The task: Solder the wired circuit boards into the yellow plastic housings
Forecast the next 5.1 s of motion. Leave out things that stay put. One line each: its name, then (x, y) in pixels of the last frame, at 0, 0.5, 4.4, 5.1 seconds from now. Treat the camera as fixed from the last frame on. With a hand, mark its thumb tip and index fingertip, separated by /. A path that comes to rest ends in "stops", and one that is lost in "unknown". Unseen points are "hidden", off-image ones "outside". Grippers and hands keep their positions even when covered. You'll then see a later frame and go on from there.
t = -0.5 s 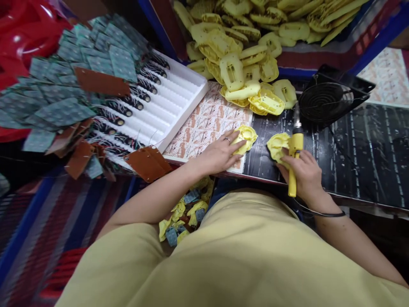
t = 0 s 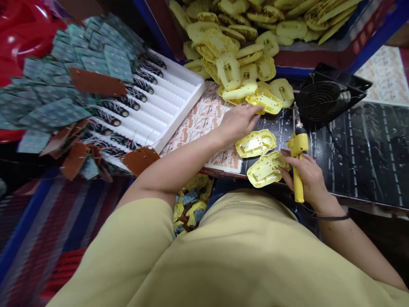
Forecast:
yellow soldering gun: (298, 152) (303, 153) hidden (294, 138)
yellow plastic housing: (265, 101) (247, 96) (250, 115) (250, 115)
brown wired circuit board: hidden hidden (220, 157) (243, 172)
left hand: (257, 119)/(265, 110) (235, 96)/(238, 92) (231, 130)/(220, 132) (258, 158)/(260, 160)

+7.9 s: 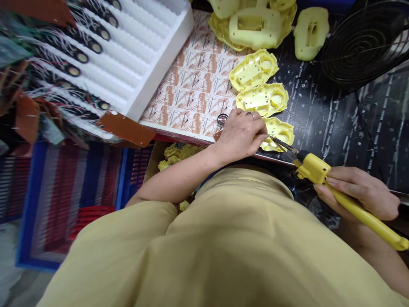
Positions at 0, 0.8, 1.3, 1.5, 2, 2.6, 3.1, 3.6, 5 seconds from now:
yellow soldering gun: (318, 172) (333, 162) (324, 159) (334, 158) (324, 158) (327, 157) (331, 159) (338, 159) (343, 152)
right hand: (317, 186)/(323, 188) (323, 171)/(345, 158) (314, 171)/(329, 172) (322, 170)/(335, 171) (319, 172)/(330, 173) (319, 169)/(340, 159) (323, 169)/(337, 170) (340, 170)/(350, 166) (328, 162)/(349, 154)

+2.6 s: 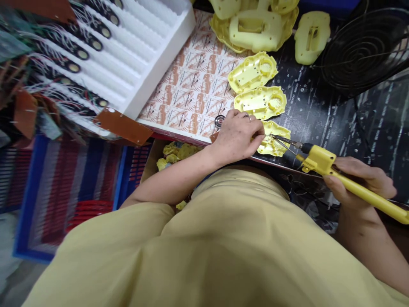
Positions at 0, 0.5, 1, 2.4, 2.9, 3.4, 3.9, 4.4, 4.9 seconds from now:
yellow soldering gun: (323, 163) (326, 165) (334, 165) (338, 159) (363, 147) (320, 137) (308, 120) (304, 96) (398, 146)
yellow plastic housing: (260, 103) (260, 103) (260, 103) (260, 103) (260, 103) (260, 103) (260, 103) (273, 113) (280, 120)
brown wired circuit board: (215, 137) (215, 137) (215, 137) (216, 136) (222, 137) (228, 138) stops
brown wired circuit board: (123, 126) (123, 126) (123, 126) (123, 126) (123, 126) (123, 126) (113, 127) (185, 108) hidden
left hand: (260, 134)/(259, 137) (258, 135)/(259, 137) (258, 134)/(259, 137) (261, 132)/(261, 134) (261, 118)/(261, 106) (162, 95)/(180, 99) (79, 87)/(98, 100) (236, 86)/(227, 89) (267, 109)/(270, 113)
right hand: (315, 175)/(335, 166) (318, 174)/(332, 176) (334, 176)/(346, 172) (323, 168)/(344, 162) (335, 168)/(354, 139) (290, 132)/(298, 120) (278, 123)/(291, 111) (281, 118)/(282, 112) (375, 178)/outside

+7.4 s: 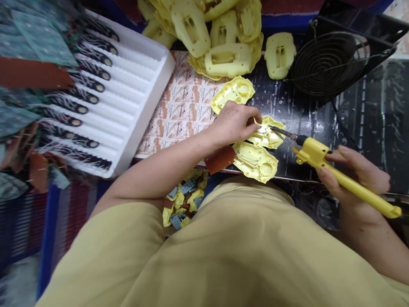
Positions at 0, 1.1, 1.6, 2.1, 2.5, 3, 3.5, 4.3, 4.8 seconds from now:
yellow soldering gun: (316, 154) (317, 153) (315, 150) (325, 148) (342, 145) (324, 137) (326, 137) (330, 137) (301, 100)
yellow plastic housing: (255, 162) (255, 162) (255, 162) (255, 162) (255, 162) (229, 171) hidden hidden hidden
yellow plastic housing: (267, 133) (267, 133) (267, 133) (267, 133) (267, 133) (242, 143) hidden hidden hidden
yellow plastic housing: (232, 94) (232, 94) (232, 94) (232, 94) (232, 94) (232, 94) (232, 94) (249, 142) (245, 143)
yellow plastic housing: hidden hidden hidden hidden hidden hidden hidden (253, 74) (257, 99)
yellow plastic housing: hidden hidden hidden hidden hidden hidden hidden (270, 103) (280, 103)
brown wired circuit board: (220, 159) (220, 159) (220, 159) (220, 159) (220, 159) (203, 168) hidden hidden hidden
left hand: (255, 125)/(259, 126) (254, 126)/(258, 128) (252, 129)/(257, 130) (256, 127)/(259, 128) (243, 137)/(246, 116) (214, 160)/(229, 139) (170, 216)/(174, 202) (249, 125)/(257, 103) (249, 111)/(258, 93)
right hand: (310, 166)/(333, 149) (311, 163)/(339, 146) (308, 160)/(318, 162) (322, 158)/(328, 155) (323, 166)/(345, 139) (324, 158)/(336, 134) unknown

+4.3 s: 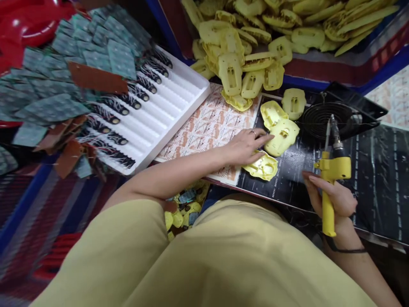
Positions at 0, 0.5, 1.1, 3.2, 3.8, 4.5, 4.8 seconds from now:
yellow soldering gun: (332, 175) (310, 141) (352, 183) (305, 174) (310, 171) (293, 163) (292, 164)
yellow plastic housing: (261, 165) (257, 166) (263, 169) (261, 176) stops
yellow plastic housing: (273, 113) (272, 132) (259, 139) (266, 146) stops
yellow plastic housing: (282, 136) (291, 139) (306, 176) (260, 124) stops
brown wired circuit board: hidden hidden hidden (106, 135) (223, 171) (231, 181) (229, 182)
left hand: (263, 152)/(271, 135) (264, 139)/(272, 127) (262, 168)/(270, 148) (49, 90)/(53, 101) (252, 160)/(251, 161) (262, 169)/(263, 172) (256, 165)/(259, 168)
right hand: (304, 178)/(302, 177) (284, 159)/(288, 150) (311, 186)/(321, 180) (285, 192)/(292, 167) (277, 183)/(286, 175) (271, 175)/(274, 170) (272, 175)/(273, 174)

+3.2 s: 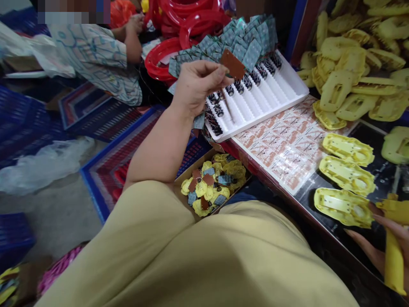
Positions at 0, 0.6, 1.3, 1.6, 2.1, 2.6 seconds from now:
yellow soldering gun: (395, 226) outside (391, 205) (389, 206) outside (383, 246)
brown wired circuit board: (228, 104) (285, 174) (291, 186) (288, 186) hidden hidden
left hand: (224, 64)/(221, 71) (323, 178)/(321, 179) (332, 193)/(333, 196) (326, 185)/(327, 189) (315, 178)/(318, 181) (316, 179)/(316, 181)
right hand: (351, 230)/(371, 209) (346, 215)/(375, 213) (344, 203)/(357, 199) (348, 204)/(352, 203) outside (374, 251)/(388, 266)

